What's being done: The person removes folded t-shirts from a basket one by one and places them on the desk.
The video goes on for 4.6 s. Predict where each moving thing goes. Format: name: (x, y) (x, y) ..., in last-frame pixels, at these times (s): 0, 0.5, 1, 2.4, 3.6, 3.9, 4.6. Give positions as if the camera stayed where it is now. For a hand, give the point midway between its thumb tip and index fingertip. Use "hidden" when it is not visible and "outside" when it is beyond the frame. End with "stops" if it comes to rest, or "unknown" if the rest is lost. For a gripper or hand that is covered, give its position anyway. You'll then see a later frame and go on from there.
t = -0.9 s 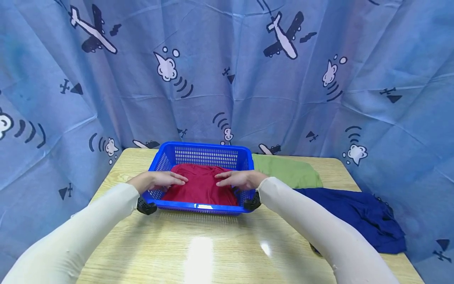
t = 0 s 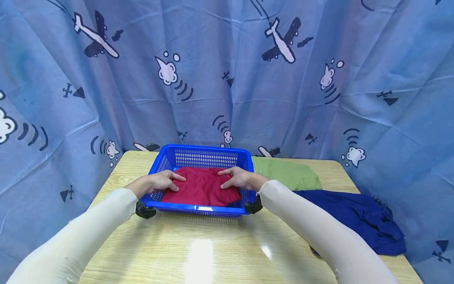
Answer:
folded red t-shirt: (201, 186) (201, 181) (202, 176) (236, 172) (285, 187) (295, 193) (306, 209)
left hand: (190, 186) (189, 177) (188, 171) (216, 167) (262, 183) (272, 188) (281, 208)
right hand: (227, 181) (229, 173) (233, 168) (268, 163) (316, 177) (325, 182) (334, 196)

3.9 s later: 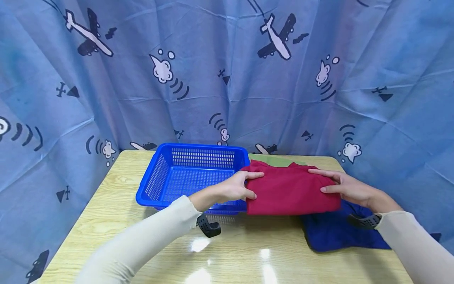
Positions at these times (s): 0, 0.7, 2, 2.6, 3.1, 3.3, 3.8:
folded red t-shirt: (292, 189) (302, 205) (286, 213) (275, 219) stops
left hand: (269, 186) (278, 205) (259, 212) (246, 219) (245, 222) stops
right hand: (321, 179) (330, 192) (313, 204) (305, 211) (303, 217) stops

